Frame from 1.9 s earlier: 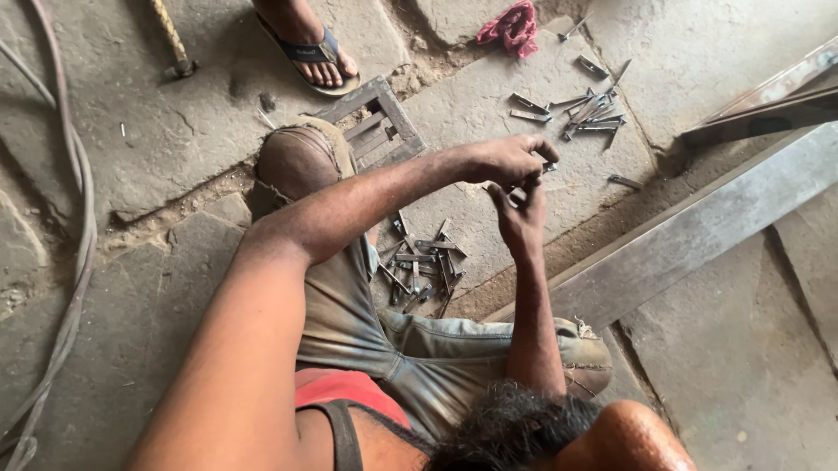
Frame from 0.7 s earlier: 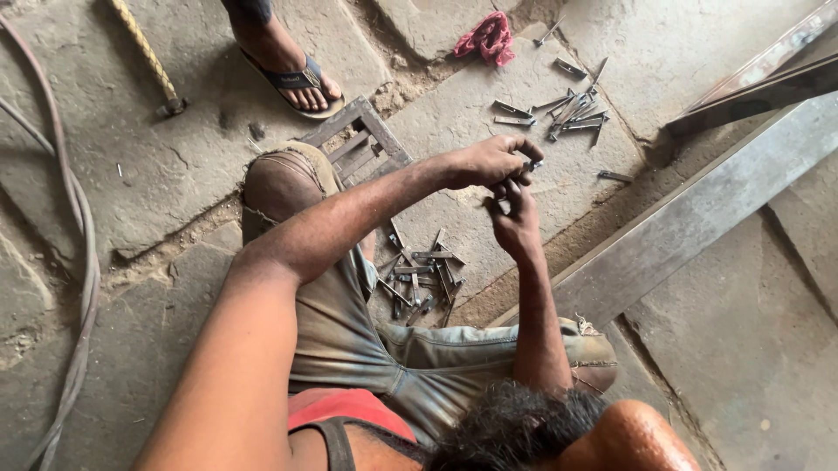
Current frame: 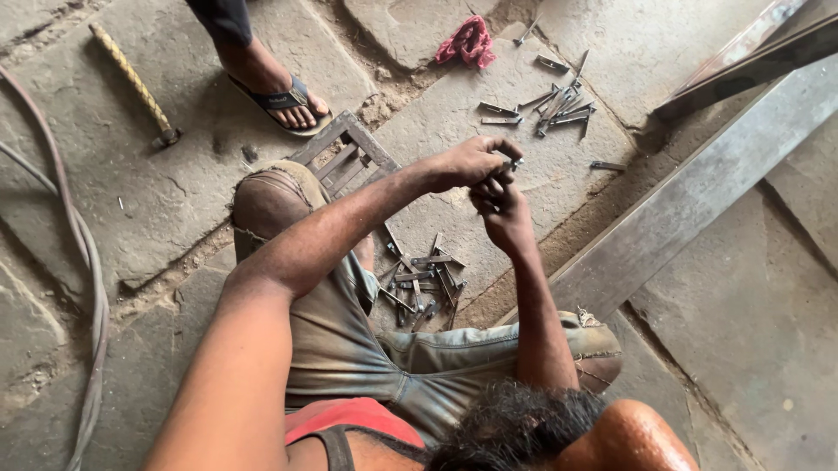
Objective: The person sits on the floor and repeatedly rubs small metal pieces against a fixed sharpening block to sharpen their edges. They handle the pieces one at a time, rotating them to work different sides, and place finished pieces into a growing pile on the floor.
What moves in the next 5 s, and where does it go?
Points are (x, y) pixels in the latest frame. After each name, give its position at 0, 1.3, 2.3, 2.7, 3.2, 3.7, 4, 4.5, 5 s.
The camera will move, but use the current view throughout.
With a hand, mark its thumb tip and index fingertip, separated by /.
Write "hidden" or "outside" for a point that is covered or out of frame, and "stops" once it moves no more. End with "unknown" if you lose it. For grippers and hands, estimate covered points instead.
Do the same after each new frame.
small bent metal bracket: (512, 164) (454, 201) (464, 130) (467, 103) (458, 117) (474, 130) (476, 131) (492, 134) (528, 160)
thin dark metal pin piece: (491, 200) (553, 182) (592, 167) (535, 135) (469, 170) (478, 168) (480, 168) (495, 170) (512, 181)
left hand: (501, 170)/(517, 158) (450, 211)/(453, 211) unknown
right hand: (467, 198)/(482, 183) (546, 177)/(542, 175) (588, 169)/(589, 156) (534, 146)/(533, 131) (465, 169)/(466, 161) (476, 173)/(477, 164) (479, 170)/(479, 163) (485, 163)/(489, 159) (531, 174)/(518, 185)

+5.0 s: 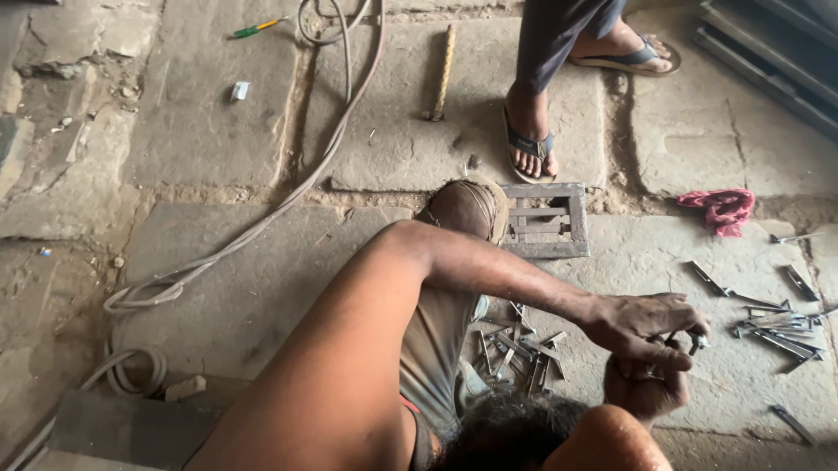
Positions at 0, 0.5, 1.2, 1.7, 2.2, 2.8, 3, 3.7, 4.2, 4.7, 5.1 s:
small bent metal bracket: (695, 343) hidden hidden (672, 380) (688, 361) (652, 336) (662, 345) (686, 319) (692, 324) (698, 330) (684, 344)
thin dark metal pin piece: (661, 347) (675, 339) hidden hidden hidden hidden (626, 392) (652, 354) (658, 359) (664, 364) (642, 373)
left hand: (675, 366)/(708, 340) (724, 338)/(718, 322) (723, 322)/(725, 311) (687, 405)/(681, 401) (671, 404)/(692, 371) (677, 354)/(628, 339) (682, 360)/(633, 348) (712, 334)/(683, 344) (702, 388)/(682, 368) (728, 349)/(677, 349) (697, 361)/(649, 346)
right hand: (688, 356)/(666, 355) (671, 343)/(677, 340) (657, 342)/(660, 342) (671, 362)/(659, 355) (654, 375)/(648, 373) (626, 370)/(628, 363) (634, 370)/(635, 364) (633, 353)/(656, 358) (650, 348)/(649, 341) (660, 365)/(667, 366) (667, 364)/(687, 357)

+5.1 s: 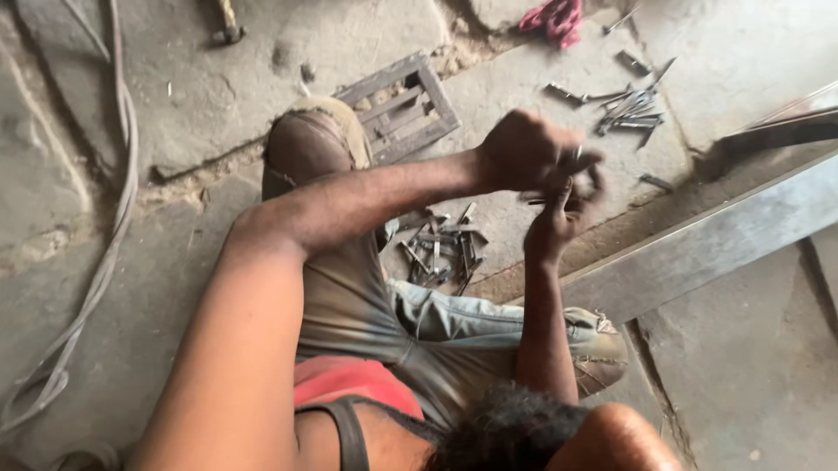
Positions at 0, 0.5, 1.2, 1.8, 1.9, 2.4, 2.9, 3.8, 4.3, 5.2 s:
small bent metal bracket: (576, 156) (572, 194) (572, 205) (563, 185) (562, 182) (563, 174) (569, 163) (515, 177) (530, 170) (563, 155)
thin dark metal pin piece: (550, 200) hidden hidden (539, 217) (544, 225) (547, 217) (550, 208) (540, 182) (543, 189) (550, 202)
left hand: (591, 168)/(548, 171) (579, 210)/(541, 198) (584, 216)/(546, 207) (572, 170)/(543, 194) (579, 179)/(549, 201) (580, 180)/(541, 189) (586, 162)/(540, 180) (575, 140)/(541, 170) (582, 195)/(545, 189) (594, 153)/(544, 171)
right hand: (568, 183)/(582, 167) (564, 197)/(543, 197) (570, 206)/(554, 204) (533, 227)/(549, 218) (531, 233)/(547, 225) (575, 201)/(566, 192) (545, 218)/(554, 207) (548, 201)/(555, 188) (572, 195)/(550, 188) (541, 211)/(551, 203)

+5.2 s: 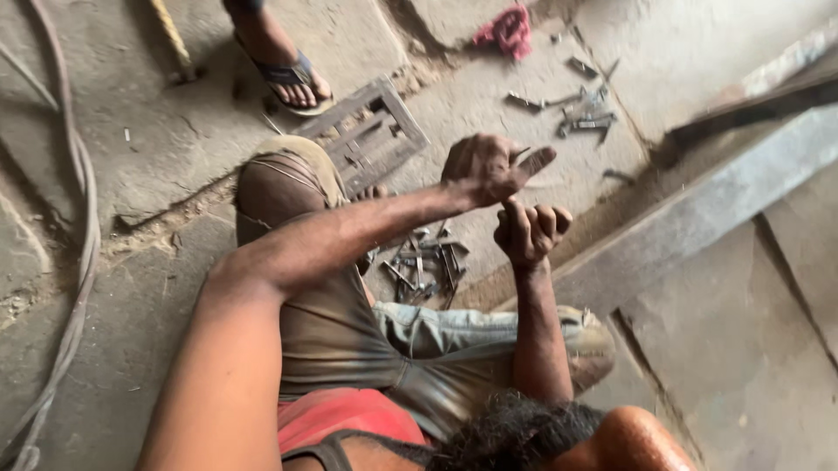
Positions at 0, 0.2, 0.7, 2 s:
small bent metal bracket: (517, 154) (508, 191) (514, 138) hidden
left hand: (545, 149)/(502, 172) (544, 207)/(506, 195) (538, 128)/(502, 160) (551, 194)/(517, 190)
right hand: (505, 210)/(513, 201) (520, 198)/(510, 197) (519, 222)/(536, 180) (552, 187)/(532, 194)

